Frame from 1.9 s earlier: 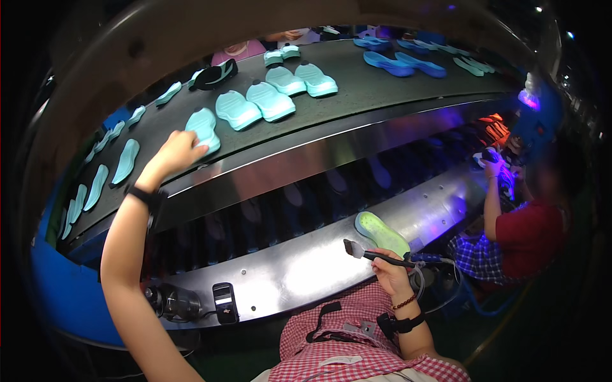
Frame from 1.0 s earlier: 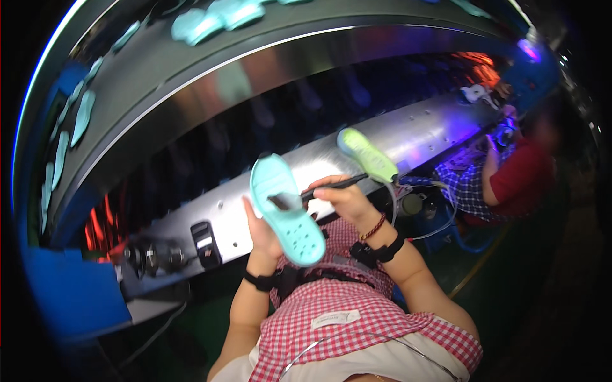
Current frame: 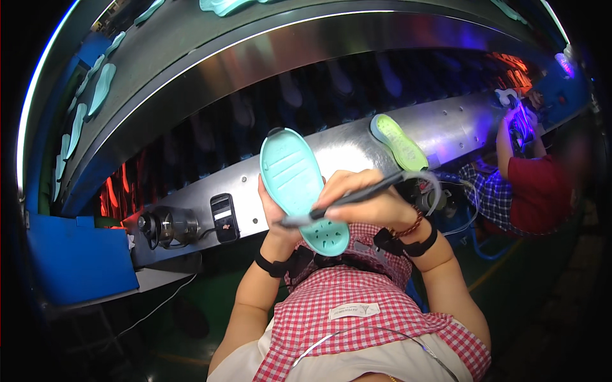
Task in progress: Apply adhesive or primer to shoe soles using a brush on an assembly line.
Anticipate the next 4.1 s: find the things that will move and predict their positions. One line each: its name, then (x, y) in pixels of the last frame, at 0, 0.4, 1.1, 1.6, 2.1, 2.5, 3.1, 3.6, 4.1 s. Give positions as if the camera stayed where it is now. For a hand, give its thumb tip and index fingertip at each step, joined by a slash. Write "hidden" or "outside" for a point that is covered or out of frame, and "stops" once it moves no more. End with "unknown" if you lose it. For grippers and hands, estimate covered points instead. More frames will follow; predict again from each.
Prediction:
black-handled glue brush with feed tube: (335, 204) (341, 186) (338, 193) (359, 208) (371, 211) (367, 215) (341, 194) (357, 228) (341, 199)
turquoise shoe sole: (301, 191) (268, 174) (276, 140) (327, 174) (314, 196) (285, 192) (282, 195) (250, 185) (248, 167)
left hand: (257, 176)/(293, 156) (222, 184)/(255, 148) (246, 177)/(283, 144) (289, 175)/(313, 171) (277, 189)/(299, 192) (227, 180)/(270, 168) (227, 191)/(276, 160) (186, 205)/(231, 151) (189, 186)/(241, 138)
right hand: (330, 218)/(320, 205) (336, 198)/(329, 185) (337, 197)/(327, 187) (357, 226)/(341, 213) (369, 224)/(356, 218) (365, 228)/(357, 215) (332, 212)/(326, 198) (348, 242)/(338, 235) (347, 201)/(336, 192)

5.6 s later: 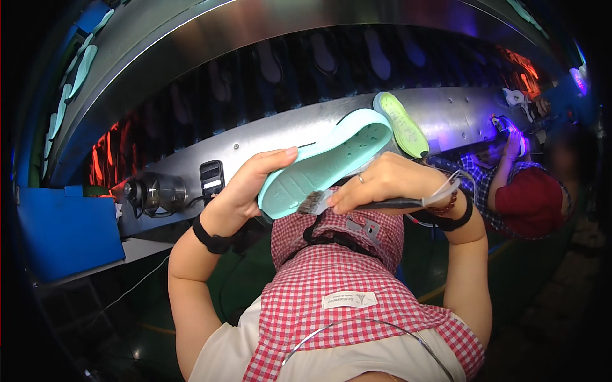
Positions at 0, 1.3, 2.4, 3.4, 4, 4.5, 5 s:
black-handled glue brush with feed tube: (359, 202) (341, 161) (365, 146) (345, 153) (319, 170) (330, 182) (340, 154)
turquoise shoe sole: (325, 162) (309, 146) (84, 55) stops
turquoise shoe sole: outside outside outside (282, 166) (293, 156) (296, 162) (300, 156)
left hand: (292, 144)/(312, 151) (277, 150)/(304, 146) (177, 2)/outside (236, 156)/(280, 143) (253, 143)/(290, 129) (251, 143)/(298, 131) (248, 136)/(295, 120)
right hand: (360, 213)/(344, 208) (338, 165)/(328, 155) (368, 152)/(364, 136) (349, 157)/(342, 145) (310, 174)/(302, 160) (323, 195)/(311, 183) (333, 166)/(322, 154)

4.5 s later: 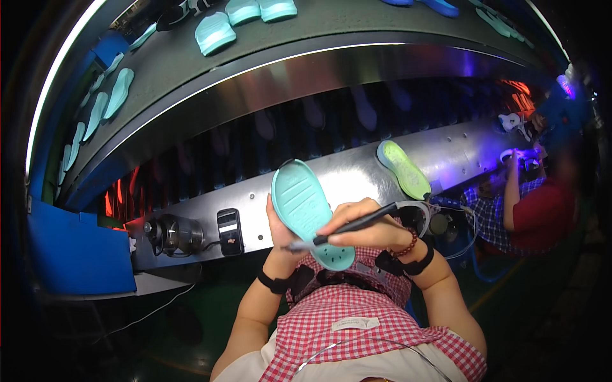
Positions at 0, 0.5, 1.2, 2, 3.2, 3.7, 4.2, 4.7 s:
black-handled glue brush with feed tube: (339, 229) (347, 205) (353, 213) (354, 237) (346, 208) (342, 221) (349, 225) (334, 227)
turquoise shoe sole: (309, 212) (312, 207) (270, 198) (322, 179) (297, 214) (295, 212) (260, 197) (272, 167)
left hand: (269, 195)/(310, 184) (266, 189)/(308, 175) (218, 200)/(264, 166) (284, 193)/(315, 189) (253, 194)/(305, 178) (242, 200)/(297, 176) (206, 198)/(261, 161) (237, 199)/(270, 165)
right hand: (334, 241)/(323, 231) (341, 216)/(332, 206) (350, 224)/(340, 209) (350, 252)/(336, 241) (337, 215)/(332, 204) (332, 237)/(326, 225) (351, 235)/(339, 224) (332, 237)/(321, 225)

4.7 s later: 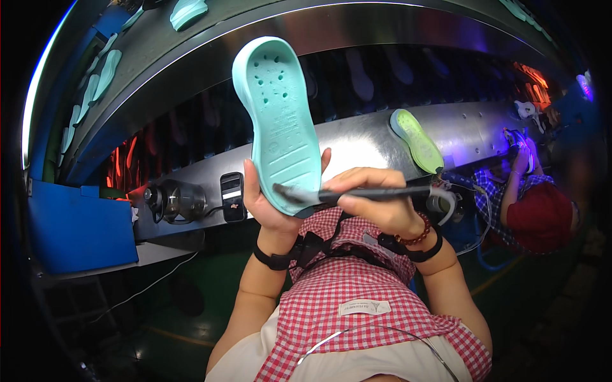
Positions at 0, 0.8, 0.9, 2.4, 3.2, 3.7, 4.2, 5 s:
black-handled glue brush with feed tube: (346, 195) (362, 210) (368, 212) (399, 163) (403, 166) (394, 166) (390, 171) (413, 160)
turquoise shoe sole: (279, 126) (338, 160) (338, 164) (123, 57) (124, 53) (110, 72) (93, 89) (95, 89)
turquoise shoe sole: (188, 12) (188, 12) (188, 12) (188, 12) (188, 12) (188, 12) (188, 12) (103, 53)
left hand: (240, 161)/(277, 125) (295, 152)/(323, 153) (297, 153)/(324, 155) (103, 61)/(112, 74) (137, 59)/(105, 76) (118, 86)/(108, 95) (100, 105)/(86, 114) (169, 51)/(161, 39)
right hand: (343, 206)/(332, 192) (363, 225)/(349, 216) (364, 224)/(350, 215) (407, 162)/(400, 152) (408, 163)/(402, 156) (398, 163)/(393, 156) (393, 169)/(388, 162) (412, 162)/(411, 148)

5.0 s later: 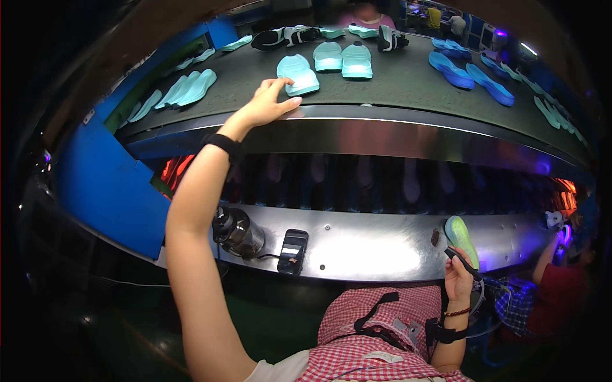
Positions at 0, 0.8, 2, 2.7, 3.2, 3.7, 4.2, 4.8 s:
black-handled glue brush with feed tube: (456, 257) (445, 258) (400, 264) (399, 305) (401, 279) (411, 302) (417, 299) (396, 283)
turquoise shoe sole: (297, 74) (337, 259) (365, 275) (336, 255) (349, 229) (389, 256) (373, 278) (348, 275)
left hand: (297, 101)/(290, 86) (325, 255)/(349, 245) (332, 253)/(372, 250) (295, 249)/(342, 228) (324, 248)/(360, 235) (358, 254)/(380, 258) (348, 266)/(361, 273) (321, 248)/(365, 246)
right hand: (455, 258)/(457, 247) (451, 262)/(446, 251) (393, 268)/(390, 258) (395, 313)/(391, 304) (404, 281)/(399, 273) (405, 314)/(401, 302) (415, 307)/(409, 299) (386, 288)/(385, 279)

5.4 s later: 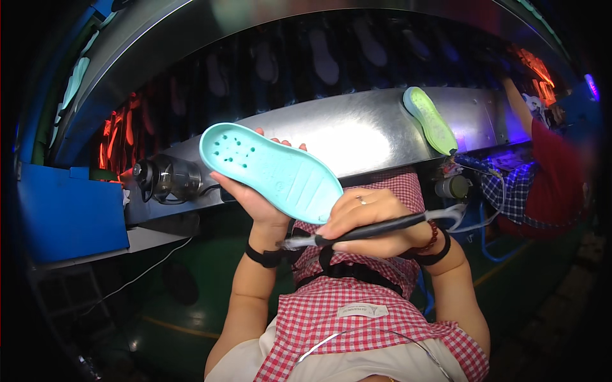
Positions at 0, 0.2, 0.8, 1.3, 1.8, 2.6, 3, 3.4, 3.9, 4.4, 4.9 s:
black-handled glue brush with feed tube: (349, 234) (353, 213) (351, 196) (351, 182) (357, 204) (374, 192) (348, 191) (370, 134) (390, 153) (379, 142) (388, 145)
turquoise shoe sole: (272, 173) (258, 167) (275, 131) (276, 119) (318, 132) (319, 181) (325, 166) (311, 162) (109, 69) (100, 49) (95, 35)
left hand: (209, 177)/(259, 130) (194, 177)/(247, 124) (239, 165)/(278, 129) (234, 158)/(278, 122) (264, 148)/(302, 134) (290, 174)/(308, 173) (290, 171)/(317, 162) (282, 168)/(309, 159) (74, 111)/(108, 66) outside outside/(155, 1)
right hand: (340, 247)/(329, 235) (348, 225)/(337, 213) (348, 204)/(339, 190) (344, 197)/(333, 180) (354, 217)/(343, 204) (379, 204)/(359, 195) (344, 199)/(333, 189) (364, 135)/(360, 124) (403, 154)/(390, 142) (389, 141)/(380, 134) (396, 145)/(387, 139)

